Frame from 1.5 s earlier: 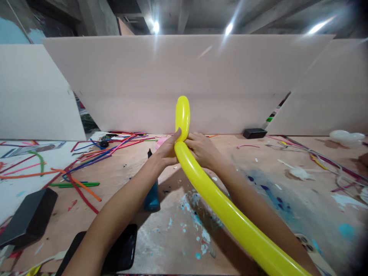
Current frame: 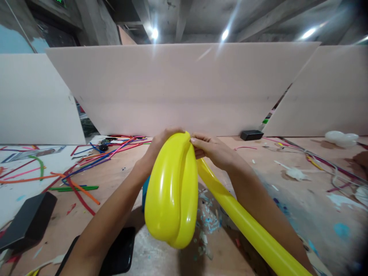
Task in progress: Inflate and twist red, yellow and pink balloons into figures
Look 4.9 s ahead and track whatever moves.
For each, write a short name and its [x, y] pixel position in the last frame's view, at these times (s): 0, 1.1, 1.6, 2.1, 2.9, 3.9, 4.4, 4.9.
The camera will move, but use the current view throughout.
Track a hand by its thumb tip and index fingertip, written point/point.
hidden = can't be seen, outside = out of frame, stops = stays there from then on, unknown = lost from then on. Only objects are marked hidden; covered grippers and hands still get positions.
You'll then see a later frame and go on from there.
long yellow balloon: [201, 169] [187, 117] [152, 155] [160, 175] [161, 172] stops
right hand: [187, 140]/[186, 147] [182, 143]/[180, 145] [176, 149]/[175, 155] [179, 152]/[177, 157] [181, 141]/[181, 149] [179, 150]/[181, 156] [186, 148]/[189, 155] [186, 145]/[189, 151]

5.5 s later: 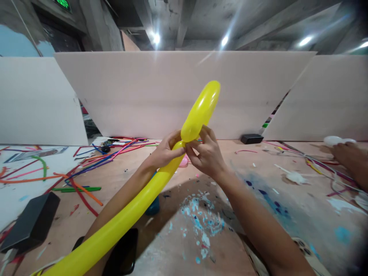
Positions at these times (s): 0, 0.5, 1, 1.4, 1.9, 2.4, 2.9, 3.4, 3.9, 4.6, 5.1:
long yellow balloon: [164, 175] [163, 174] [173, 128] [184, 118] [211, 122] [213, 126] [212, 134] [209, 135] [212, 143] [203, 126] [224, 129]
left hand: [190, 150]/[194, 131] [190, 153]/[194, 140] [190, 140]/[190, 143] [193, 152]/[196, 149] [200, 154]/[199, 147] [197, 149]/[196, 143] [192, 143]/[194, 141] [189, 146]/[190, 143] [189, 146]/[192, 145] [178, 132]/[179, 134] [179, 138]/[178, 132]
right hand: [188, 145]/[185, 144] [190, 146]/[188, 149] [195, 142]/[193, 147] [196, 138]/[194, 145] [197, 138]/[203, 147] [197, 140]/[205, 146] [197, 144]/[204, 148] [190, 146]/[198, 151] [193, 142]/[196, 151] [185, 146]/[183, 143] [197, 132]/[197, 130]

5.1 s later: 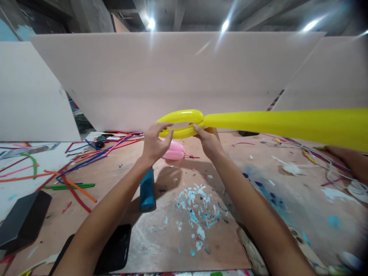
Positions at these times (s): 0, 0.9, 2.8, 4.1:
long yellow balloon: [221, 121] [194, 123] [198, 129] [212, 142]
left hand: [173, 132]/[173, 125] [173, 148]/[171, 145] [167, 144]/[164, 142] [179, 150]/[175, 148]
right hand: [193, 125]/[192, 123] [185, 143]/[184, 142] [196, 131]/[196, 131] [180, 139]/[181, 139]

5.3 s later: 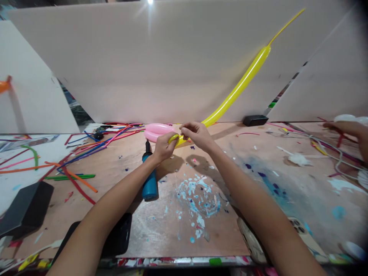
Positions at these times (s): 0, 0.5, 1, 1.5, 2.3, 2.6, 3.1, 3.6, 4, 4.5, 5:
long yellow balloon: [208, 122] [193, 123] [181, 125] [180, 125] [182, 127] [181, 127] [181, 127] [182, 127] stops
left hand: [177, 138]/[177, 142] [179, 140]/[178, 132] [177, 140]/[178, 142] [178, 142]/[176, 146] [182, 148]/[179, 150] [182, 149]/[181, 149] [182, 148]/[181, 146] [175, 150]/[174, 145] [175, 149]/[173, 145] [178, 147]/[175, 143] [184, 158]/[176, 153]
right hand: [180, 130]/[180, 131] [181, 136]/[181, 139] [182, 137]/[183, 140] [180, 138]/[183, 141] [183, 147]/[185, 150] [184, 148]/[184, 150] [185, 147]/[185, 150] [187, 141]/[190, 146] [186, 144]/[188, 147] [187, 142]/[188, 144] [199, 137]/[199, 137]

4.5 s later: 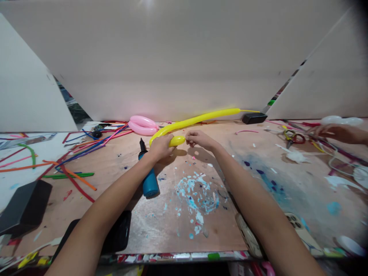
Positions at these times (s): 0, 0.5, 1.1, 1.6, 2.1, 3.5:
long yellow balloon: [181, 124] [184, 124] [195, 125] [190, 125] [182, 133] [190, 131]
left hand: [177, 145]/[174, 141] [183, 156]/[175, 151] [176, 138]/[174, 140] [163, 137]/[165, 140] [122, 126]/[134, 131] [134, 122]/[134, 124]
right hand: [186, 140]/[188, 142] [198, 135]/[198, 135] [198, 141]/[197, 142] [196, 142]/[195, 143] [198, 126]/[196, 128] [236, 114]/[231, 120]

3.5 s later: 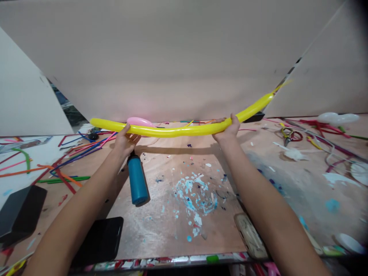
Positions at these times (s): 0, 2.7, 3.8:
long yellow balloon: [187, 131] [180, 129] [202, 119]
left hand: [130, 124]/[130, 125] [108, 118]/[118, 124] [143, 107]/[119, 85]
right hand: [233, 113]/[227, 119] [224, 105]/[219, 110] [214, 100]/[227, 86]

